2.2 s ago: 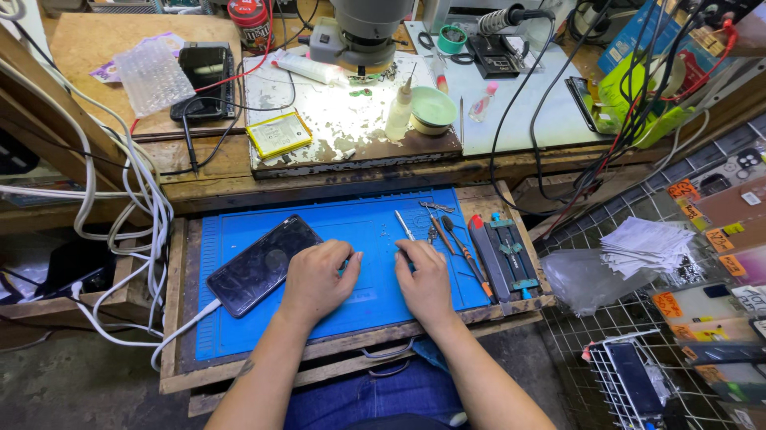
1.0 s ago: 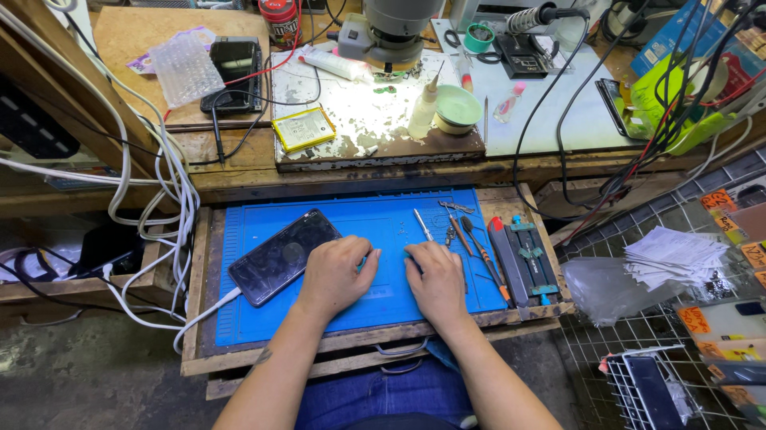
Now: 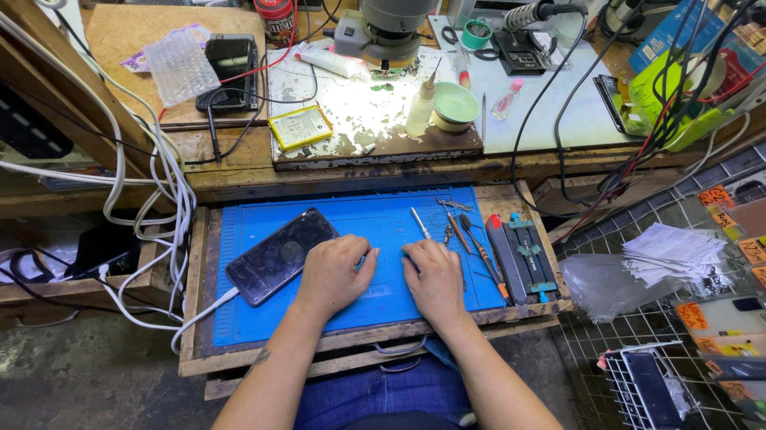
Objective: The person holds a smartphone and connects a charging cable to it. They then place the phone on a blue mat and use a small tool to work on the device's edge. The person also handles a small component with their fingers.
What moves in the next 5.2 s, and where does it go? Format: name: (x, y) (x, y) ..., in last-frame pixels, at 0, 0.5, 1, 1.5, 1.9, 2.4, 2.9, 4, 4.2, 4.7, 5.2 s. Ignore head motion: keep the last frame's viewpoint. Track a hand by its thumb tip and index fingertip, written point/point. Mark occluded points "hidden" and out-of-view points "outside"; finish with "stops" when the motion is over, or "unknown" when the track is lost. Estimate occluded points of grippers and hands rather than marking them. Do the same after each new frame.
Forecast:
right hand: (404, 261)/(404, 249) (404, 261)/(404, 248) (403, 260)/(403, 248) (403, 260)/(402, 248) (403, 260)/(402, 248) (403, 260)/(403, 249) (404, 256)/(408, 247) (400, 233)/(400, 220) (394, 236)/(390, 224) (405, 238)/(397, 231) (410, 235)/(412, 232)

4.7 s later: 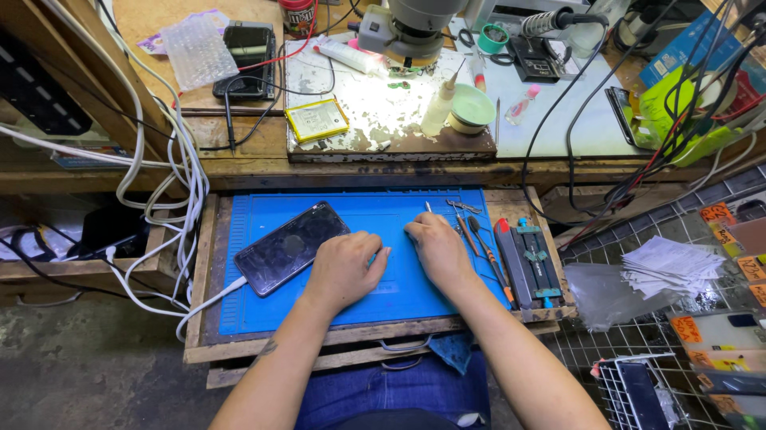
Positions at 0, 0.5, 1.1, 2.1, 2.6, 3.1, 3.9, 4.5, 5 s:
right hand: (415, 237)/(408, 229) (420, 234)/(422, 232) (424, 220)/(425, 219) (481, 90)/(481, 86) (418, 232)/(410, 223) (416, 238)/(415, 232) (496, 115)/(497, 118) (467, 140)/(467, 141) (415, 231)/(421, 229)

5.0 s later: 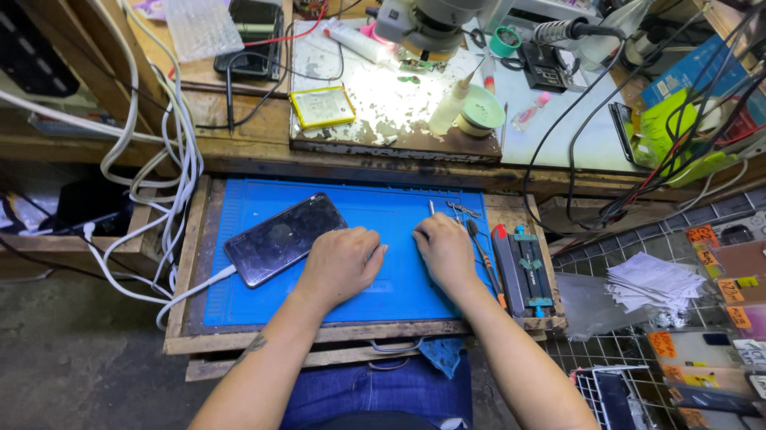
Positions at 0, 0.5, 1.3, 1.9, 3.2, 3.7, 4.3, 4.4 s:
black smartphone: (285, 239) (285, 239) (285, 239) (305, 238) (295, 221) (280, 230) stops
left hand: (386, 250)/(368, 254) (385, 254)/(367, 259) (366, 245)/(353, 229) (311, 268)/(287, 206) (296, 250)/(264, 196) (390, 239)/(387, 225) (391, 214)/(386, 213) (389, 216)/(386, 212)
right hand: (414, 235)/(420, 233) (477, 152)/(479, 154) (427, 208)/(429, 197) (348, 271)/(344, 258) (363, 260)/(374, 227) (430, 182)/(426, 163) (398, 189)/(388, 177) (397, 189)/(387, 176)

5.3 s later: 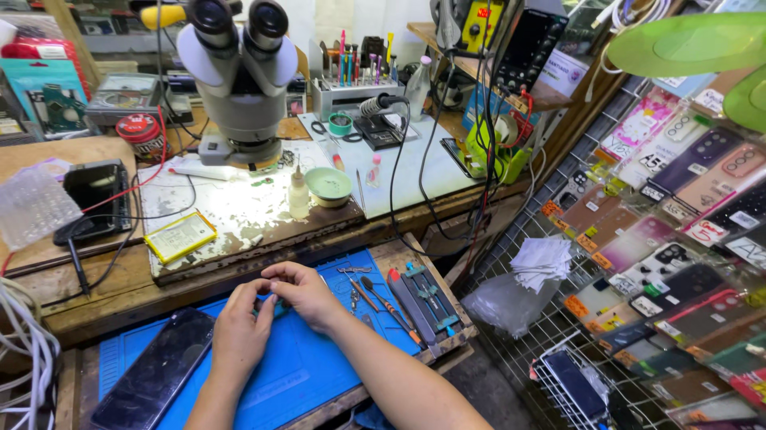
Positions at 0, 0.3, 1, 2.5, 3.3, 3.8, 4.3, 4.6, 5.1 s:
left hand: (273, 299)/(269, 286) (263, 291)/(268, 285) (262, 293)/(267, 293) (263, 290)/(269, 290) (263, 292)/(262, 294) (263, 289)/(268, 290) (263, 289)/(267, 293) (265, 288)/(267, 291) (257, 296)/(256, 297)
right hand: (269, 284)/(263, 274) (266, 285)/(258, 276) (266, 288)/(255, 282) (268, 283)/(257, 282) (266, 288)/(256, 284) (267, 284)/(257, 282) (266, 286)/(256, 284) (268, 285)/(258, 283) (266, 293)/(254, 289)

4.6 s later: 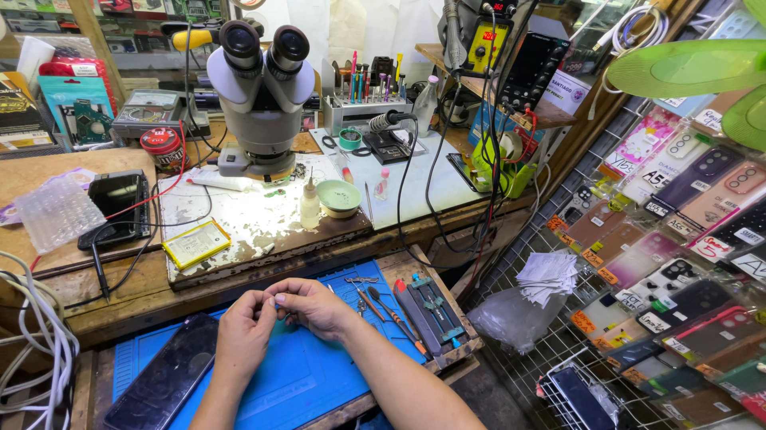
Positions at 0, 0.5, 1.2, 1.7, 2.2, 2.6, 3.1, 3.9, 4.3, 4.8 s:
right hand: (277, 298)/(267, 296) (274, 306)/(263, 302) (278, 301)/(266, 301) (278, 302)/(267, 301) (279, 301)/(268, 301) (279, 302)/(266, 303) (279, 301)/(269, 299) (296, 280)/(282, 283) (307, 271)/(286, 278) (314, 264)/(287, 275)

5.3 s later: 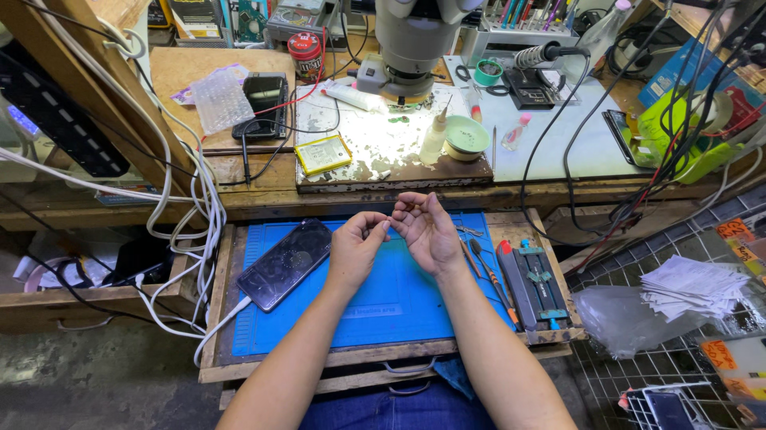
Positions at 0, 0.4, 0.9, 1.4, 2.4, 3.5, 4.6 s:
left hand: (386, 223)/(389, 221) (383, 228)/(379, 231) (380, 229)/(378, 233) (384, 230)/(382, 234) (418, 268)/(413, 267) (435, 296)/(436, 292) (401, 234)/(400, 243)
right hand: (436, 195)/(405, 197) (415, 207)/(395, 203) (419, 206)/(397, 204) (431, 198)/(403, 201) (474, 189)/(439, 189) (497, 184)/(464, 180) (448, 230)/(451, 229)

